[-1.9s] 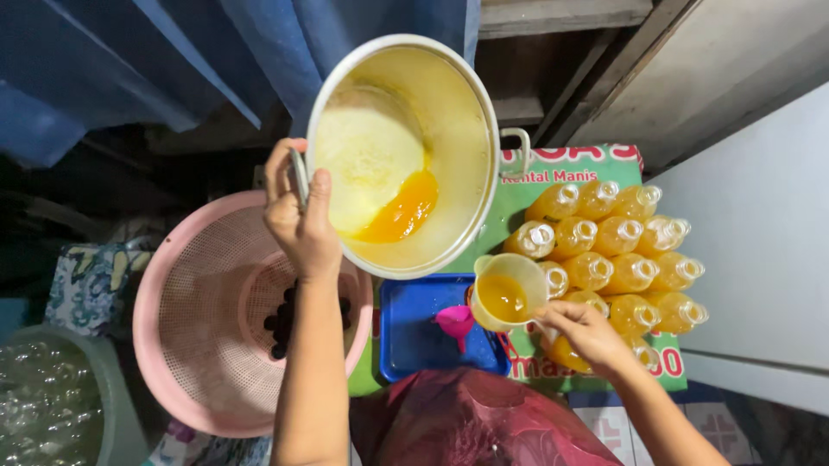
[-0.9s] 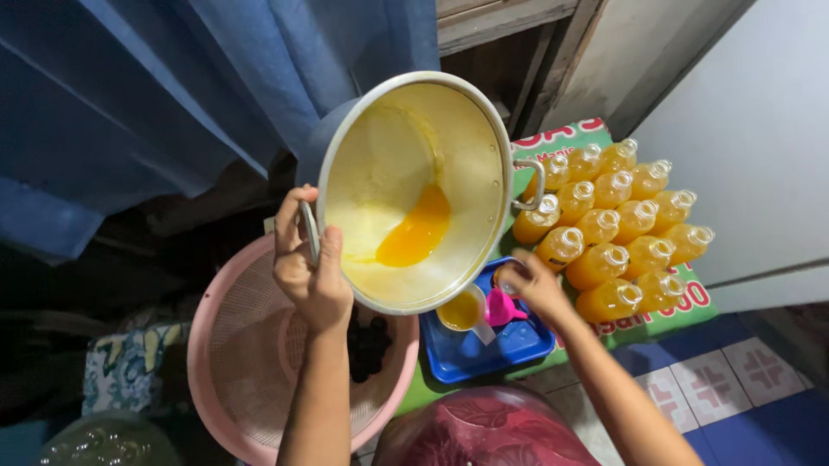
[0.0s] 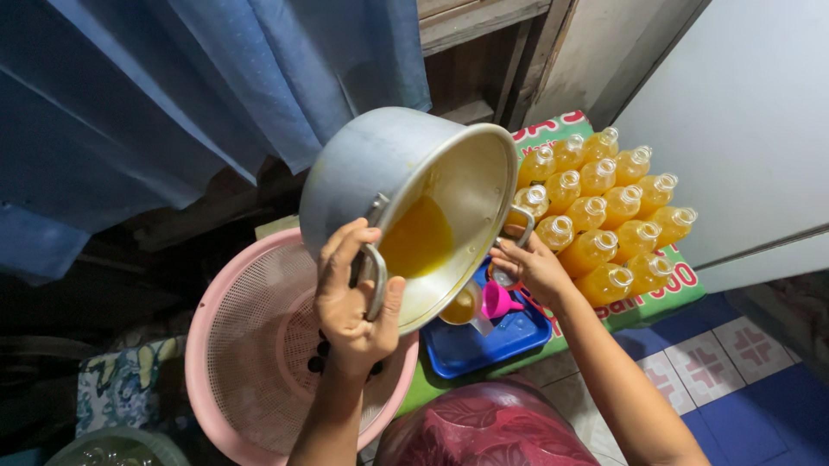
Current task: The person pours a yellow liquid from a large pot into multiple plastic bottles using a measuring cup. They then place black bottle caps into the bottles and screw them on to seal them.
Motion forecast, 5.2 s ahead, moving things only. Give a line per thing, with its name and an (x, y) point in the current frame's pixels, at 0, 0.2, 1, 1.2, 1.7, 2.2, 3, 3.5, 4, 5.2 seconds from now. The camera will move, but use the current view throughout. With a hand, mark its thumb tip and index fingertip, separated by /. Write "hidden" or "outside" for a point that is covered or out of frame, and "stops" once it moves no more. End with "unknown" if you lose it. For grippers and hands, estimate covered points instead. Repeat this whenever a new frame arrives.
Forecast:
large aluminum pot: (409, 220) (414, 217) (436, 219) (441, 223) (464, 256) (496, 274) (432, 186) (443, 164) (427, 169) (428, 165)
left hand: (399, 276)/(369, 233) (415, 287)/(392, 246) (464, 326)/(444, 332) (472, 336)/(448, 344) (493, 392)/(490, 371) (533, 398)/(539, 386) (324, 171)/(320, 145) (341, 187)/(326, 181) (426, 244)/(408, 230) (394, 307)/(347, 294)
right hand: (507, 244)/(502, 228) (503, 252)/(496, 240) (503, 271)/(496, 261) (501, 272)/(493, 263) (505, 273)/(495, 266) (516, 278)/(499, 272) (560, 205)/(542, 201) (546, 152)/(539, 161) (499, 144)/(498, 144) (408, 256)/(393, 205)

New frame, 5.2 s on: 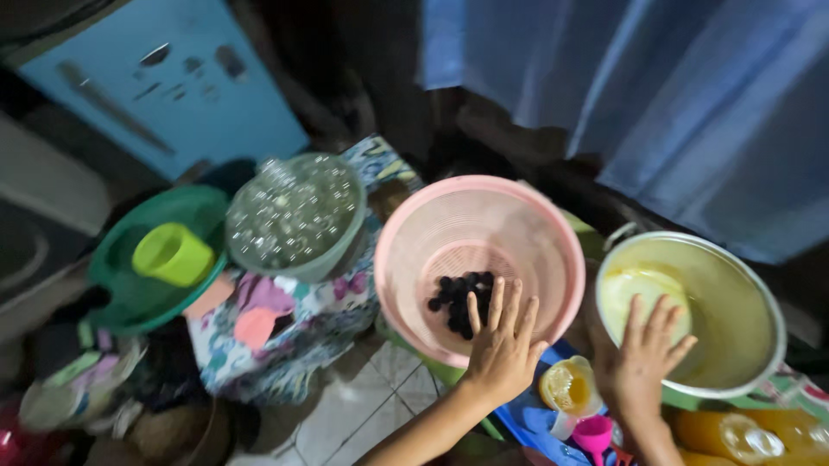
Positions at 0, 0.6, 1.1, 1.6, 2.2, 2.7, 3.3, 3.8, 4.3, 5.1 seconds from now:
white tissue: hidden hidden hidden hidden hidden hidden (309, 282) (281, 273) (302, 298) (477, 332)
left hand: (546, 345)/(532, 298) (409, 331)/(385, 295) (337, 312)/(319, 298) (319, 312)/(305, 298) (322, 301)/(302, 295) (327, 306)/(314, 295) (320, 309)/(303, 301) (290, 296)/(286, 291) (288, 287)/(282, 282) (480, 306)/(484, 301)
right hand: (593, 332)/(639, 294) (420, 332)/(428, 287) (348, 334)/(344, 291) (351, 330)/(349, 290) (341, 336)/(337, 295) (315, 346)/(307, 307) (316, 310)/(328, 261) (331, 305)/(347, 256) (327, 284)/(334, 257) (505, 309)/(499, 303)

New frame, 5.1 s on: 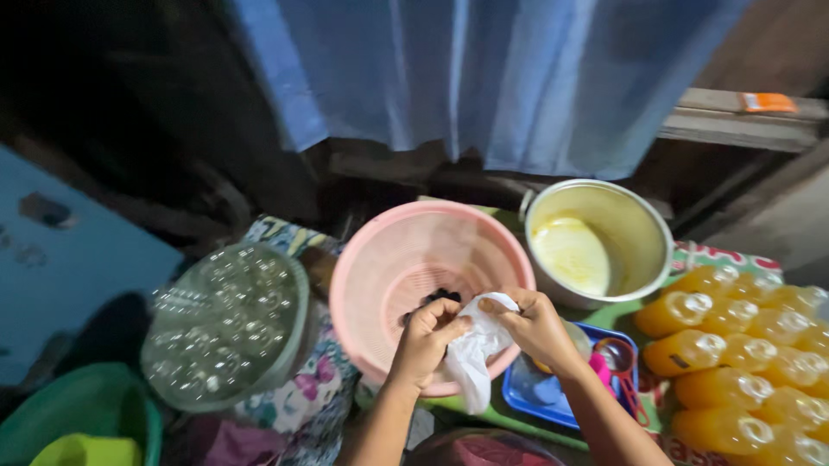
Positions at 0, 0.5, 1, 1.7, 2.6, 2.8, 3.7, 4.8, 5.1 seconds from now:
white tissue: (477, 347) (543, 317) (580, 316) (533, 295) (516, 322) (559, 340) (649, 417) stops
handful of black bottle caps: hidden hidden hidden hidden hidden hidden hidden (457, 332) (452, 347)
left hand: (469, 322)/(469, 316) (540, 315)/(546, 304) (569, 324)/(575, 300) (553, 333)/(557, 317) (517, 296)/(535, 287) (548, 333)/(559, 316) (602, 423)/(599, 411) (462, 362)/(474, 339) (470, 354)/(466, 343)
right hand: (490, 314)/(481, 311) (548, 332)/(555, 296) (581, 305)/(566, 303) (561, 285)/(535, 281) (527, 315)/(532, 295) (554, 342)/(567, 310) (645, 432)/(666, 424) (482, 361)/(478, 347) (481, 362)/(476, 346)

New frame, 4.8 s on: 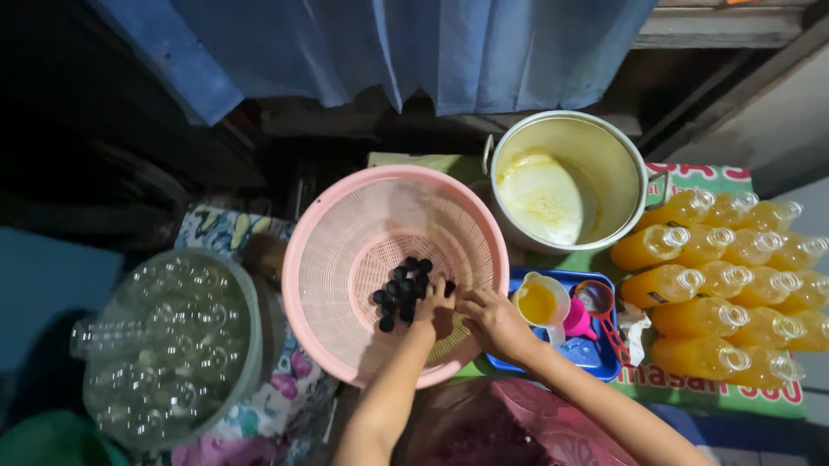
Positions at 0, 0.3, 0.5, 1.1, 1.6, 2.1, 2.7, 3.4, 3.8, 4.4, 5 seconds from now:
handful of black bottle caps: (438, 287) (436, 302) (447, 304) (433, 307) (424, 307) (417, 308) (475, 309) (657, 337) (489, 290) (455, 299) hidden
black bottle cap: hidden hidden hidden hidden hidden hidden (495, 318) (699, 353) (744, 367) (521, 327) (584, 340)
left hand: (448, 317)/(456, 291) (456, 305)/(450, 294) (454, 313)/(455, 301) (436, 281)/(441, 278) (420, 277)/(436, 286) (414, 291)/(427, 296) (473, 288)/(490, 296) (671, 338)/(667, 335) (519, 281)/(519, 276) (486, 297)/(483, 293) (539, 323)/(540, 311)
right hand: (466, 324)/(459, 311) (465, 324)/(457, 310) (465, 321)/(460, 310) (449, 300)/(446, 272) (445, 328)/(445, 299) (434, 327)/(438, 302) (499, 332)/(502, 303) (716, 368)/(718, 347) (765, 383)/(763, 359) (541, 342)/(525, 325) (568, 337)/(566, 329)

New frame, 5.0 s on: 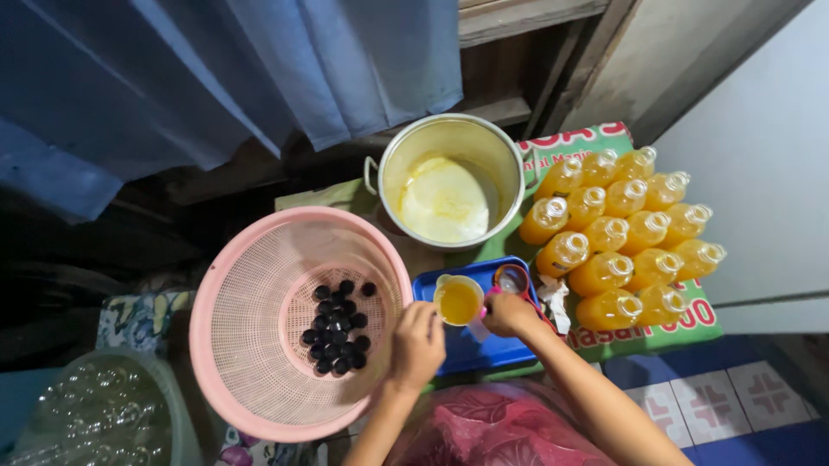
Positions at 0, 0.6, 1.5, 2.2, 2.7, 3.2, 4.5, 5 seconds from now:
black bottle cap: (490, 320) (547, 314) (613, 310) (612, 312) (615, 303) stops
juice bottle with black marking: (561, 254) (561, 254) (561, 254) (561, 254) (561, 254) (562, 254) (782, 291) (703, 306)
left hand: (436, 319)/(435, 308) (535, 323)/(533, 309) (604, 328)/(607, 297) (602, 328)/(608, 300) (597, 327)/(595, 296) (587, 328)/(581, 298) (641, 326)/(652, 307) (641, 327)/(653, 306)
right hand: (487, 319)/(485, 311) (552, 326)/(553, 301) (638, 330)/(629, 299) (636, 331)/(629, 301) (600, 274)/(591, 243) (569, 259)/(559, 244) (796, 277)/(815, 259) (711, 305)/(725, 287)

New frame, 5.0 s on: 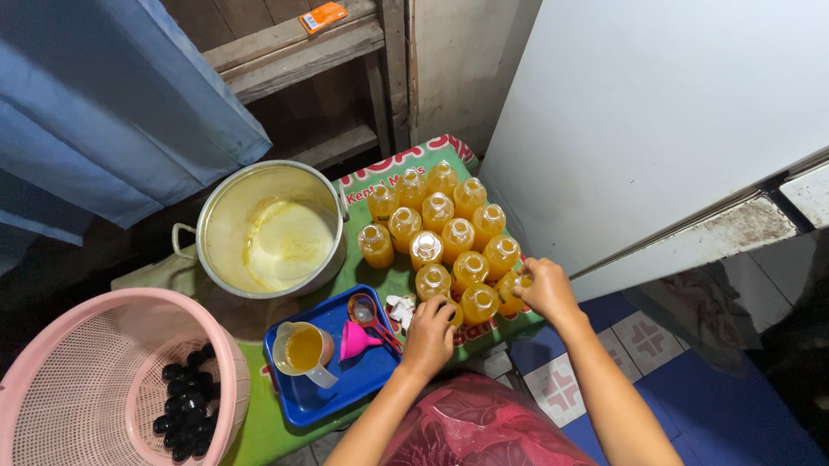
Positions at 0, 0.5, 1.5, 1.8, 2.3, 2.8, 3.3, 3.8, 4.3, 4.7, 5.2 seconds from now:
juice bottle with black marking: (513, 293) (505, 289) (502, 275) stops
left hand: (451, 329)/(453, 308) (451, 329)/(451, 309) (389, 207)/(384, 193) (387, 197)/(381, 178) (383, 196)/(380, 182) (381, 197)/(381, 184) (389, 192)/(387, 181) (394, 189)/(387, 168) (424, 241)/(418, 213) (454, 298)/(441, 262) (453, 315)/(449, 280)
right hand: (514, 291)/(522, 272) (504, 290)/(510, 270) (448, 184)/(450, 173) (442, 171)/(437, 150) (449, 165)/(442, 150) (422, 171)/(409, 148) (414, 174)/(405, 166) (416, 173)/(405, 157) (453, 174)/(452, 149) (471, 198)/(473, 175) (484, 222)/(487, 198)

